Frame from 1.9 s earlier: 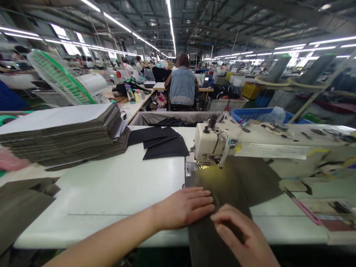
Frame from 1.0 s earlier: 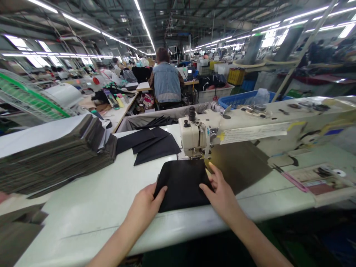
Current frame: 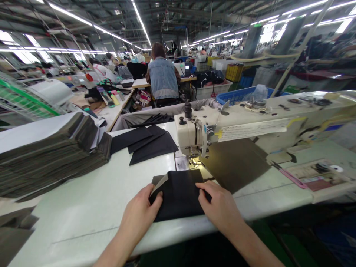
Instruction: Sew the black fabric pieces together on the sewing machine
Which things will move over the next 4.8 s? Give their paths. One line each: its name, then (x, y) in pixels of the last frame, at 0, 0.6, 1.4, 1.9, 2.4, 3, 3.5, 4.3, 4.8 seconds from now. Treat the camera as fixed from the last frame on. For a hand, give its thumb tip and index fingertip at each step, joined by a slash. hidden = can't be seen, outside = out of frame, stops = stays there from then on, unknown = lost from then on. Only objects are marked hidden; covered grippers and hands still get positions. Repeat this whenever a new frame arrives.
black fabric piece with olive backing: (179, 194) (175, 196) (169, 184) (168, 183) (163, 164) (160, 154) (159, 169) (176, 188) (172, 192)
left hand: (158, 193)/(156, 199) (154, 184)/(151, 182) (187, 185)/(192, 170) (186, 199)/(199, 189) (181, 182)/(193, 176) (180, 166)/(189, 161) (172, 180)/(179, 166) (157, 187)/(165, 175) (160, 203)/(166, 182)
right hand: (203, 190)/(195, 187) (203, 192)/(194, 188) (196, 181)/(189, 176) (200, 195)/(194, 191) (194, 178)/(191, 176) (196, 181)/(194, 177) (203, 184)/(202, 183) (205, 179)/(202, 182) (183, 192)/(179, 178)

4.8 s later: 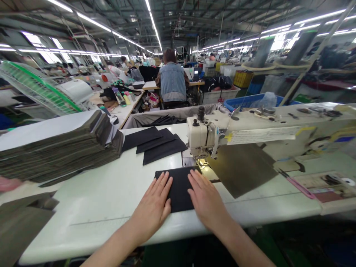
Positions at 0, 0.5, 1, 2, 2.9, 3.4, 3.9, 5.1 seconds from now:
left hand: (167, 198)/(173, 180) (190, 191)/(196, 178) (180, 237)/(191, 213) (173, 195)/(172, 174) (174, 194)/(171, 174) (174, 194)/(171, 174) (169, 187)/(169, 171) (192, 194)/(198, 176)
right hand: (189, 190)/(186, 176) (203, 191)/(199, 184) (201, 177)/(200, 176) (202, 174)/(201, 174) (198, 172)/(199, 173) (195, 176)/(196, 176) (196, 181)/(194, 184) (202, 178)/(200, 178)

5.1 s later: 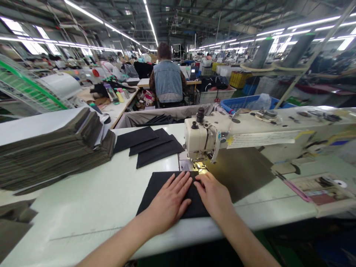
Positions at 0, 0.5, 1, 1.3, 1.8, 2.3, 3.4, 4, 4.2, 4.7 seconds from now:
black fabric piece with olive backing: (172, 194) (172, 194) (170, 187) (170, 186) (170, 186) (170, 185) (172, 181) (169, 178) stops
left hand: (190, 200)/(196, 180) (194, 201)/(197, 180) (196, 193)/(200, 175) stops
right hand: (200, 182)/(198, 182) (201, 208)/(195, 192) (199, 202)/(198, 189) (199, 199)/(197, 186) (200, 199)/(198, 186) (199, 198)/(197, 186) (207, 201)/(205, 185) (196, 180)/(197, 177) (196, 182)/(198, 180) (199, 188)/(204, 193)

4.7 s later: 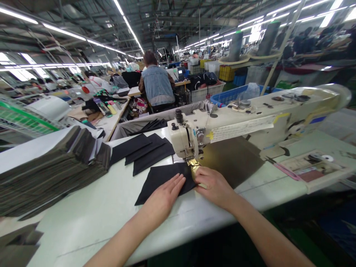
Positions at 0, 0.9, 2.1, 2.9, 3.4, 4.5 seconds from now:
black fabric piece with olive backing: (164, 182) (171, 183) (167, 183) (164, 171) (162, 165) (162, 160)
left hand: (176, 194)/(187, 179) (171, 197)/(166, 176) (186, 212)/(198, 198) (182, 194)/(192, 183) (181, 185)/(189, 175) (180, 174)/(186, 165)
right hand: (193, 185)/(197, 189) (171, 202)/(178, 178) (201, 203)/(195, 198) (197, 188)/(192, 183) stops

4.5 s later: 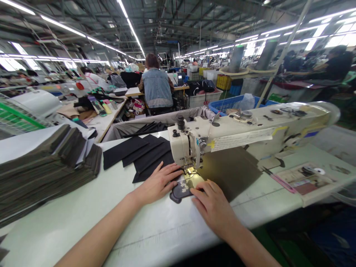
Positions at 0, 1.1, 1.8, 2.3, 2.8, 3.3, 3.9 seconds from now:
black fabric piece with olive backing: (159, 166) (156, 168) (155, 185) (158, 189) (156, 189) (141, 182) (149, 199)
left hand: (177, 182)/(184, 173) (177, 183)/(186, 175) (179, 208)/(174, 181) (180, 216)/(173, 185) (158, 203)/(163, 191) (124, 184)/(135, 174) (127, 195)/(123, 183)
right hand: (195, 198)/(190, 192) (201, 160)/(202, 166) (203, 187)/(202, 190) (188, 200)/(189, 200) (190, 198)/(189, 200) (181, 198)/(179, 188) (172, 201)/(175, 193)

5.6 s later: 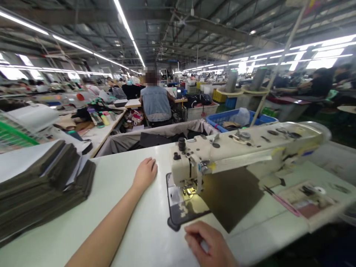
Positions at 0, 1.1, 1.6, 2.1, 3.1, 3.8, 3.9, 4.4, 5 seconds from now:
black fabric piece with olive backing: (231, 195) (216, 263) (184, 238) (178, 237) (179, 243) (181, 243) (184, 240) (170, 240) (162, 225)
left hand: (156, 165)/(157, 161) outside (156, 247)/(164, 243) (156, 232)/(153, 237) (147, 224)/(146, 235) (159, 237)/(174, 226) (169, 235)/(175, 217) (170, 235)/(172, 211) (184, 224)/(187, 200)
right hand: (187, 242)/(181, 240) outside (204, 252)/(197, 234) (203, 228)/(199, 225) (205, 233)/(200, 230) (205, 233)/(194, 226) (201, 229)/(193, 226) (200, 236)/(191, 221) (194, 221)/(187, 211)

